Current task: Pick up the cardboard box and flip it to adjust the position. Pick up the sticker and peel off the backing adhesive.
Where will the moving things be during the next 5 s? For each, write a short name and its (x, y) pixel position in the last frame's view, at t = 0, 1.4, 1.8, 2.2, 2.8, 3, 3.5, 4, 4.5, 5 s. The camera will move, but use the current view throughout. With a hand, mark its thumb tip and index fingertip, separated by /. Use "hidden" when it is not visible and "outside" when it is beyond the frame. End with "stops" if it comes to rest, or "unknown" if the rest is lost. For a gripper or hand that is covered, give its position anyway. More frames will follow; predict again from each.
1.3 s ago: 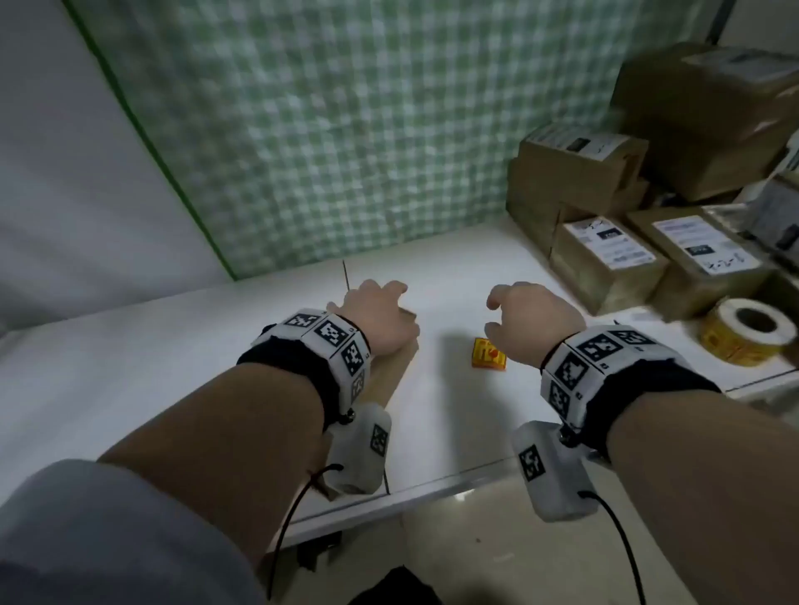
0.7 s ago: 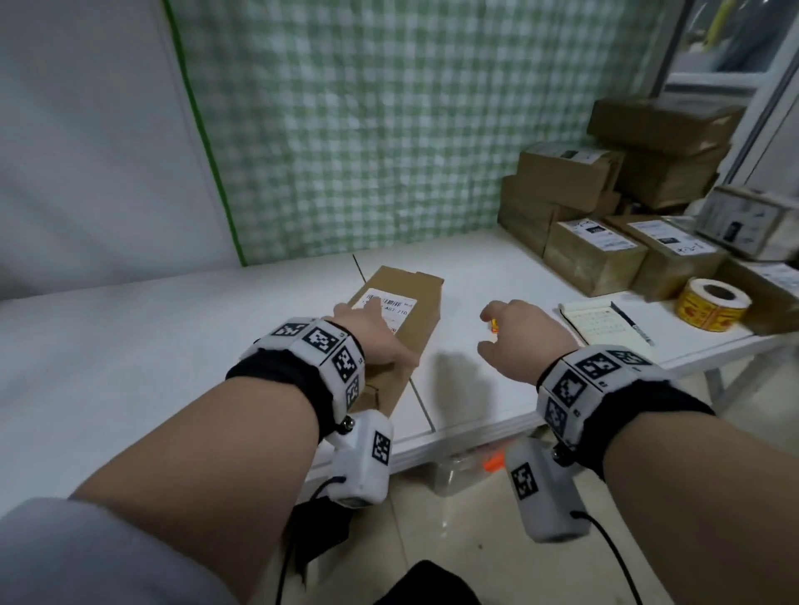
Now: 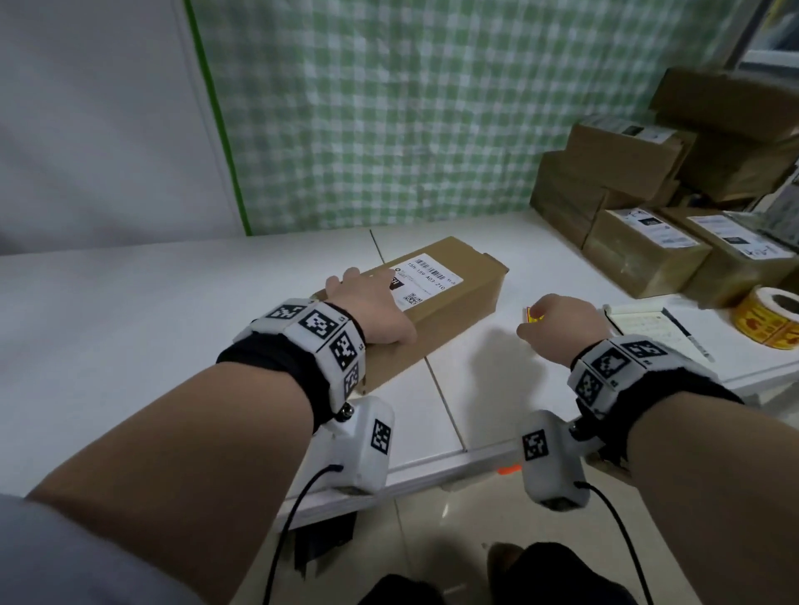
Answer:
long cardboard box with shipping label: (418, 306) (457, 260) (463, 238) (443, 256) (467, 286) (463, 291) (477, 311) stops
yellow and red fragile sticker: (531, 316) (531, 316) (531, 316) (534, 321) (535, 319) (544, 287) (447, 270) (438, 274) (458, 295) (463, 299)
left hand: (403, 338)/(391, 279) (369, 246)/(343, 240) (385, 311)/(340, 235) (395, 304)/(361, 233) (439, 315)/(394, 271) (430, 323)/(399, 267) (460, 272)/(439, 256) (437, 275)/(438, 269) (485, 296)/(475, 294) (478, 289)/(468, 301)
right hand: (529, 328)/(533, 320) (519, 222)/(513, 201) (533, 196)/(516, 193) (545, 305)/(548, 311) (567, 319)/(565, 323) (571, 297)/(564, 305) (482, 275)/(486, 274) (478, 294)/(483, 300) (474, 300)/(480, 305) (474, 303)/(482, 306)

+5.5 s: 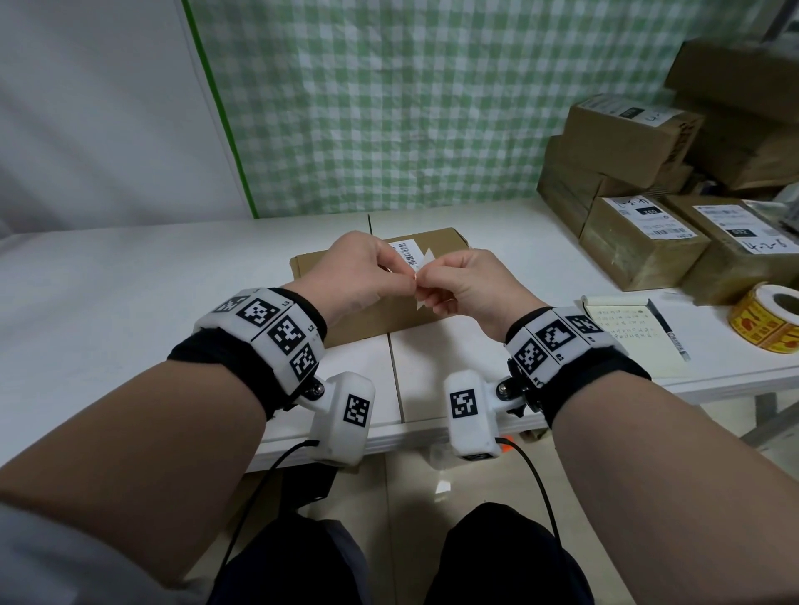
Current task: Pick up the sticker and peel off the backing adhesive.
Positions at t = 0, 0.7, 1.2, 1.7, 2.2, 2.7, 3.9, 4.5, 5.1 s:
yellow and red fragile sticker: (421, 277) (419, 277) (420, 286) (413, 274) (414, 285) (410, 272) (361, 263) (367, 262) (382, 256)
left hand: (417, 284)/(419, 285) (413, 277)/(415, 284) (418, 278)/(410, 291) (410, 264)/(414, 274) (406, 272)/(411, 284) (407, 253)/(413, 264) (368, 247)/(374, 257) (367, 238)/(383, 258) (392, 241)/(398, 253)
right hand: (415, 282)/(414, 288) (416, 279)/(416, 286) (418, 281)/(419, 288) (414, 256)/(420, 277) (410, 266)/(413, 284) (417, 262)/(420, 272) (371, 238)/(381, 255) (371, 242)/(378, 267) (392, 234)/(392, 256)

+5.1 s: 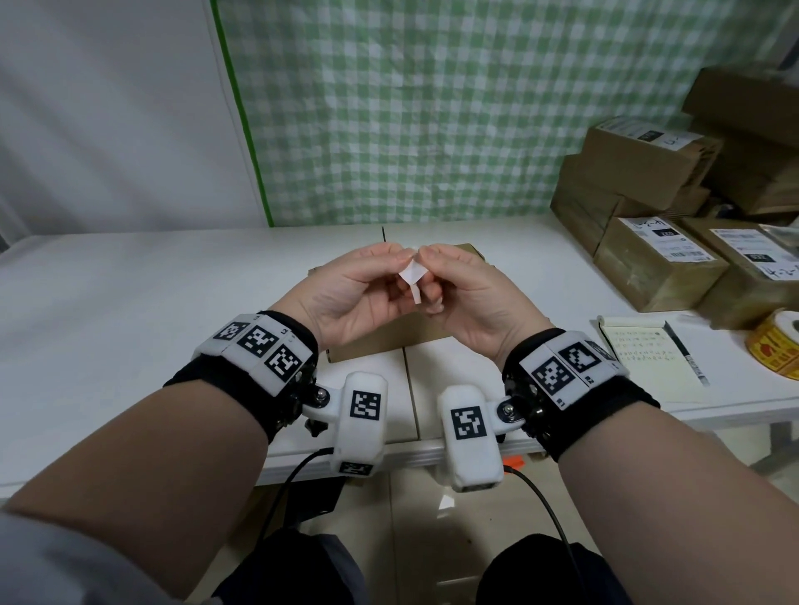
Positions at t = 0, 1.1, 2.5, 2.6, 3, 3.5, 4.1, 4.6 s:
yellow and red fragile sticker: (413, 276) (420, 305) (432, 281) (433, 277) (421, 278) (430, 280) (423, 266) (429, 250)
left hand: (419, 259)/(424, 271) (425, 286)/(409, 290) (424, 267)/(407, 273) (423, 265)/(408, 273) (420, 260)/(441, 269) (427, 255)/(452, 267) (410, 248)/(430, 259) (422, 264)/(428, 270)
right hand: (417, 252)/(419, 274) (416, 279)/(422, 296) (440, 249)/(436, 267) (441, 247)/(434, 265) (425, 267)/(429, 288) (430, 261)/(421, 271) (415, 291)/(410, 282) (421, 281)/(422, 281)

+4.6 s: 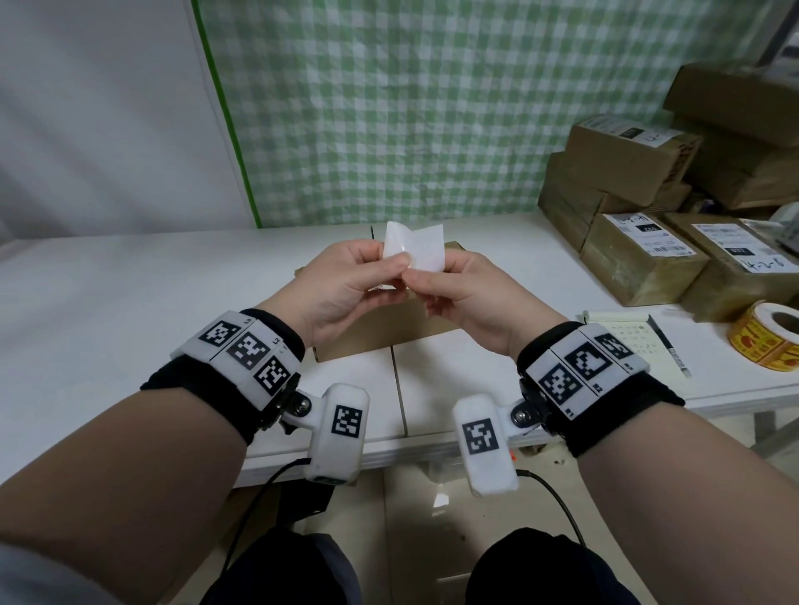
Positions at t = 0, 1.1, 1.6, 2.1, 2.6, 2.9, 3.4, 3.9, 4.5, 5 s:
yellow and red fragile sticker: (412, 248) (420, 247) (420, 258) (409, 273) (415, 260) (408, 265) (405, 265) (408, 273) (389, 262) (417, 302)
white sticker backing paper: hidden (440, 244) (443, 251) (427, 282) (430, 272) (429, 277) (430, 280) (433, 284) (488, 308) (478, 356)
left hand: (404, 262)/(412, 268) (420, 263)/(418, 274) (401, 268)/(421, 263) (392, 279)/(389, 272) (407, 262)/(426, 271) (396, 265)/(415, 267) (389, 266)/(409, 266) (391, 270)/(411, 272) (378, 254)/(380, 254) (407, 298)/(427, 278)
right hand: (404, 278)/(405, 279) (416, 269)/(427, 284) (428, 271)/(450, 282) (401, 286)/(420, 296) (414, 267)/(418, 277) (417, 275)/(423, 282) (416, 282)/(407, 285) (418, 291)/(396, 286) (491, 325)/(498, 325) (426, 276)/(433, 306)

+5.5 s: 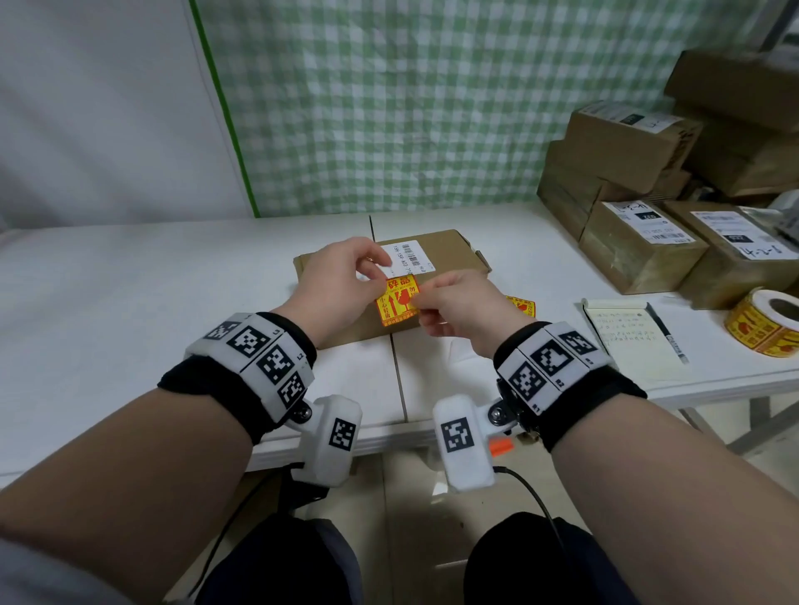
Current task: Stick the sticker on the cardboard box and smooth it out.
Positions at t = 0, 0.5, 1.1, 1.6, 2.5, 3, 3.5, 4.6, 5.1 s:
long cardboard box with shipping label: (392, 286) (392, 282) (392, 281) (393, 286) (373, 318) (376, 320) (377, 311) (373, 310) (400, 278)
yellow and red fragile sticker: (398, 301) (393, 315) (392, 313) (401, 307) (390, 313) (397, 309) hidden (389, 298) (397, 267)
left hand: (383, 280)/(391, 263) (381, 283)/(377, 268) (382, 292)/(376, 268) (377, 318)/(350, 258) (345, 323)/(346, 309) (347, 321)/(348, 307) (344, 318)/(349, 316) (339, 311)/(346, 311) (368, 308)/(353, 231)
right hand: (409, 304)/(412, 304) (402, 316)/(404, 320) (401, 307)/(408, 323) (415, 310)/(419, 320) (388, 226)/(396, 225) (417, 218)/(429, 216) (358, 240)/(370, 226) (431, 307)/(382, 245) (424, 304)/(413, 235)

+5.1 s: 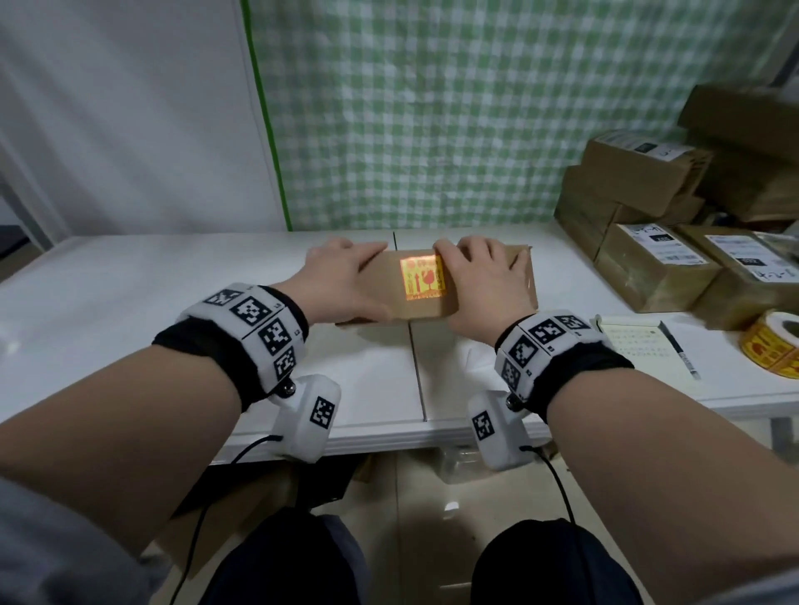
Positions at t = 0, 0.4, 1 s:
long cardboard box with shipping label: (427, 283) (424, 230) (402, 232)
yellow and red fragile sticker: (422, 277) (412, 217) (390, 206)
left hand: (395, 312)/(382, 243) (387, 262)/(380, 196) (370, 242)/(371, 202)
right hand: (445, 312)/(437, 249) (461, 263)/(475, 192) (452, 247)/(459, 236)

